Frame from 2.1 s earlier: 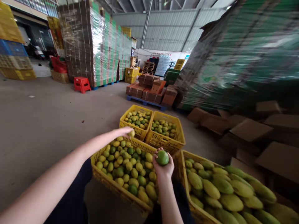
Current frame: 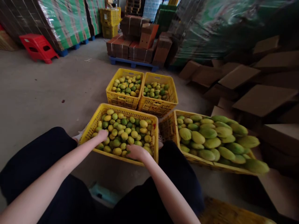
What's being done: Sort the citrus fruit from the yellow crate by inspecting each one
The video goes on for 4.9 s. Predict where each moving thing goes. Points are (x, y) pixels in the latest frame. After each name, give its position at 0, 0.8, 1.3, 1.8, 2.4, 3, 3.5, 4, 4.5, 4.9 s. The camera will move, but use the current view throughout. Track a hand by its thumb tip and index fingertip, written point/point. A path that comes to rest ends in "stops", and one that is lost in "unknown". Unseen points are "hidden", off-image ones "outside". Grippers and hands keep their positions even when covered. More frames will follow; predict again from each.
large yellow lemon: (143, 124) (143, 124) (143, 124) (147, 112) (138, 121) (141, 119) (134, 121) (134, 121) (133, 119) (133, 117)
small yellow lemon: hidden hidden hidden hidden hidden (123, 113) (123, 116) (122, 119) (122, 116) (123, 118)
left hand: (113, 138)/(111, 135) (115, 134)/(120, 132) (111, 146)/(118, 141) (113, 139)/(116, 134) (112, 135)/(110, 132) (128, 117)/(127, 107) (125, 121)/(126, 111) (126, 122)/(127, 111) (122, 110)/(126, 113) (123, 111)/(125, 119)
right hand: (128, 157)/(126, 151) (127, 151)/(126, 149) (142, 127)/(143, 121) (142, 115)/(150, 109) (142, 111)/(135, 114) (136, 117)/(141, 111) (126, 121)/(132, 115) (133, 122)/(133, 112) (138, 115)/(132, 110) (135, 113)/(130, 115)

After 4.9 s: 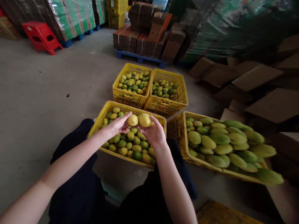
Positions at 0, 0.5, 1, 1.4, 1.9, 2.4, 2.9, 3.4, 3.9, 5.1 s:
large yellow lemon: (145, 120) (143, 121) (147, 118) (150, 117) (153, 117) (147, 122) (142, 125) (140, 127) (145, 130) (143, 126)
small yellow lemon: (133, 120) (132, 120) (131, 115) (130, 112) (133, 114) (127, 116) (125, 118) (125, 117) (125, 117) (122, 117)
left hand: (133, 112)/(135, 121) (138, 113)/(134, 125) (139, 123)/(132, 111) (134, 119)/(131, 103) (137, 124)/(135, 105) (129, 108)/(133, 107) (124, 108)/(130, 111) (124, 110)/(130, 111) (124, 109)/(127, 110) (119, 112)/(125, 111)
right hand: (147, 115)/(142, 117) (141, 119)/(138, 120) (137, 122)/(149, 113) (141, 122)/(159, 107) (141, 124)/(162, 107) (153, 115)/(149, 115) (147, 114)/(143, 117) (143, 117)/(139, 117) (148, 116)/(142, 116) (144, 122)/(139, 118)

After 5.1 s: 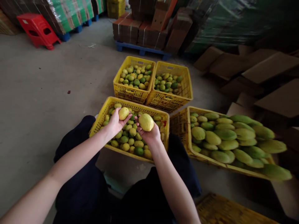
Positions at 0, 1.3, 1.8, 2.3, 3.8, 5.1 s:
large yellow lemon: (146, 122) (144, 119) (130, 126) (176, 78) stops
small yellow lemon: (123, 113) (129, 95) hidden hidden hidden hidden
left hand: (121, 108)/(126, 107) (125, 92)/(132, 97) (116, 138)/(116, 137) (114, 135)/(116, 138) (119, 139)/(119, 132) (121, 137)/(124, 128)
right hand: (146, 119)/(141, 114) (157, 117)/(152, 116) (136, 127)/(135, 129) (194, 91)/(189, 88) (149, 117)/(148, 117) (143, 133)/(138, 130)

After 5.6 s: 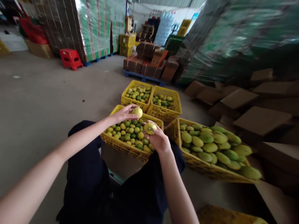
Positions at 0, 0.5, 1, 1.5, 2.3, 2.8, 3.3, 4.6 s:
yellow lemon: (150, 128) (145, 118) (149, 114) (149, 109) (144, 112) (143, 116) stops
pale yellow-green lemon: (137, 113) (132, 112) (140, 113) (141, 107) (137, 108) (131, 114) (127, 115) (130, 114)
left hand: (137, 116)/(139, 108) (130, 121)/(134, 104) (139, 120)/(141, 108) (140, 112)/(142, 101) (138, 108)/(139, 106) (132, 105)/(132, 110) (128, 110)/(129, 109) (132, 108)/(136, 108)
right hand: (152, 129)/(149, 122) (147, 112)/(143, 114) (148, 115)/(150, 115) (149, 108)/(149, 110) (149, 108)/(143, 108) (143, 111)/(140, 113) (144, 113)/(141, 115) (146, 111)/(141, 112)

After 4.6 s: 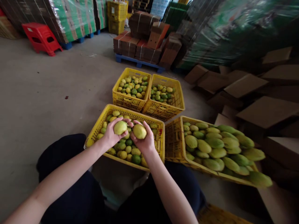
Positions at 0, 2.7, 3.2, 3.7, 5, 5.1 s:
left hand: (123, 118)/(128, 119) (112, 137)/(114, 131) (113, 139)/(110, 133) (117, 141)/(111, 140) (149, 118)/(150, 119) (157, 112)/(161, 114)

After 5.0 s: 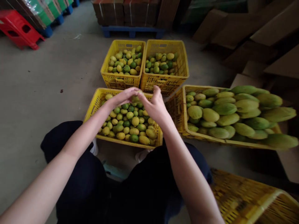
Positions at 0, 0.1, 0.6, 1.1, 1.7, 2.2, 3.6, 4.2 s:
oval green lemon: hidden (144, 92) (162, 98) (160, 94) (154, 97) (156, 97) (136, 102) (137, 95)
small yellow lemon: hidden hidden hidden hidden hidden hidden (106, 99) (122, 92)
left hand: (137, 93)/(141, 94) (142, 83)/(149, 84) (126, 118)/(128, 115) (128, 112)/(127, 109) (125, 104)/(124, 101) (122, 107)/(123, 105) (107, 92)/(110, 99) (127, 100)/(128, 90)
right hand: (138, 93)/(146, 86) (147, 83)/(148, 83) (165, 86)/(165, 89) (164, 85)/(164, 87) (159, 89)/(158, 90) (160, 89)/(159, 90) (132, 100)/(136, 98) (126, 102)/(138, 92)

